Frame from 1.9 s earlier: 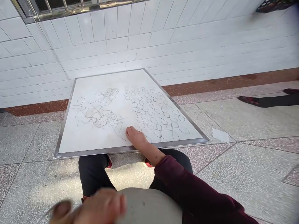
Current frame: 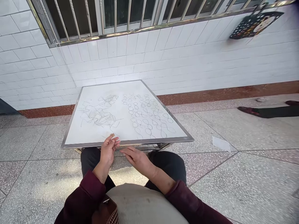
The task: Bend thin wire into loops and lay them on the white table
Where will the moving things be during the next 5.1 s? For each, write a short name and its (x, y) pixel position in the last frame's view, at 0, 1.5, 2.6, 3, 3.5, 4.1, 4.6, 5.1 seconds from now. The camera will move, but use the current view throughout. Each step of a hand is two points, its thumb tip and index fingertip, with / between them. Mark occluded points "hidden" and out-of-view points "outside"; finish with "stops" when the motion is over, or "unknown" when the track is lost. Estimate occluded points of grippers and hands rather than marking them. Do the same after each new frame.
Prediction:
thin dark wire: (117, 144) (130, 152) (130, 158) (132, 160) (130, 162) (132, 161) (131, 160) (131, 159)
left hand: (115, 139)/(114, 135) (125, 155)/(126, 146) (125, 159)/(113, 137) (124, 160)/(114, 140) (125, 158)/(114, 139) (127, 167)/(121, 142) (125, 160)/(123, 145) (127, 162)/(125, 147)
right hand: (125, 154)/(120, 153) (134, 151)/(129, 151) (132, 153)/(131, 156) (135, 151)/(134, 155) (136, 152)/(133, 156) (137, 153)/(136, 157) (136, 152)/(136, 155) (136, 151)/(135, 154)

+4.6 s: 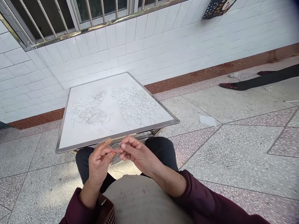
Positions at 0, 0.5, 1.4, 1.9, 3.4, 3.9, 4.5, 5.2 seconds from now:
thin dark wire: (117, 152) (117, 151) (122, 158) (127, 157) (117, 153) (116, 153) (113, 154) (112, 149)
left hand: (113, 153)/(110, 140) (116, 154)/(112, 141) (119, 158)/(119, 146) (118, 153)/(121, 141) (111, 149)/(115, 137) (110, 149)/(114, 137) (107, 147)/(110, 137) (107, 148)/(95, 136)

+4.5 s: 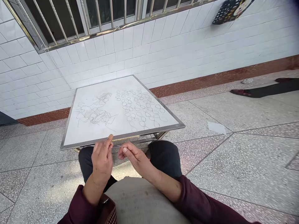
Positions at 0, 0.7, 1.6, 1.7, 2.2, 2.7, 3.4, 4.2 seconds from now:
left hand: (111, 145)/(114, 135) (111, 145)/(99, 133) (115, 145)/(109, 136) (116, 146)/(110, 136) (120, 147)/(113, 136) (119, 146)/(113, 136) (117, 146)/(112, 137) (116, 147)/(112, 138)
right hand: (123, 148)/(121, 154) (121, 152)/(119, 154) (124, 144)/(123, 141) (125, 146)/(121, 143) (127, 148)/(121, 149) (125, 147)/(123, 146) (124, 147)/(125, 151) (120, 159)/(120, 148)

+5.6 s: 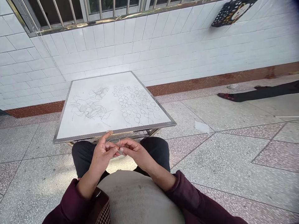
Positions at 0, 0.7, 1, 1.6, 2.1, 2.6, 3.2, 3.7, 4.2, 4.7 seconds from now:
thin dark wire: (119, 146) (117, 147) (116, 148) (116, 148) (115, 148) (116, 148) (116, 147) (117, 148) (123, 157) (123, 157)
left hand: (120, 146)/(112, 133) (114, 142)/(111, 135) (114, 143)/(112, 137) (111, 142)/(112, 138) (114, 143)/(112, 142) (115, 144)/(113, 136) (115, 144)/(112, 133) (115, 143)/(111, 132) (117, 147)/(113, 134) (119, 150)/(113, 131)
right hand: (120, 148)/(117, 145) (119, 145)/(119, 144) (117, 146)/(118, 147) (117, 145)/(119, 147) (117, 146)/(118, 147) (116, 144)/(118, 147) (116, 144)/(118, 146) (117, 145)/(119, 146) (120, 151)/(121, 152) (120, 151)/(121, 151)

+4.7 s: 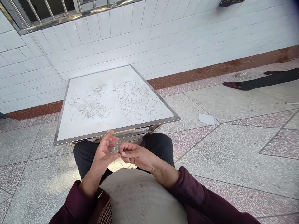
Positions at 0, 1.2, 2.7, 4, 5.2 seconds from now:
thin dark wire: (124, 159) (120, 150) (119, 151) (116, 148) (116, 149)
left hand: (120, 152)/(113, 132) (118, 148)/(112, 135) (118, 149)/(112, 136) (114, 148)/(111, 138) (114, 149)/(110, 137)
right hand: (121, 153)/(122, 153) (120, 146)/(121, 147) (122, 142)/(121, 141) (124, 147)/(122, 151) (124, 146)/(121, 151)

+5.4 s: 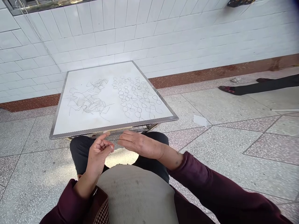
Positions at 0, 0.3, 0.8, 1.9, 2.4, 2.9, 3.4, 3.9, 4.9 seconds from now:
left hand: (113, 145)/(109, 133) (112, 145)/(108, 134) (114, 147)/(110, 136) (115, 148)/(112, 137) (114, 147)/(111, 137) (113, 148)/(112, 138) (114, 149)/(112, 139) (113, 149)/(112, 140) (108, 144)/(104, 134)
right hand: (123, 144)/(120, 149) (121, 145)/(117, 143) (117, 137)/(117, 139) (118, 141)/(115, 142) (119, 136)/(117, 144) (119, 142)/(119, 144) (119, 142)/(117, 146) (122, 142)/(116, 147) (118, 139)/(116, 136)

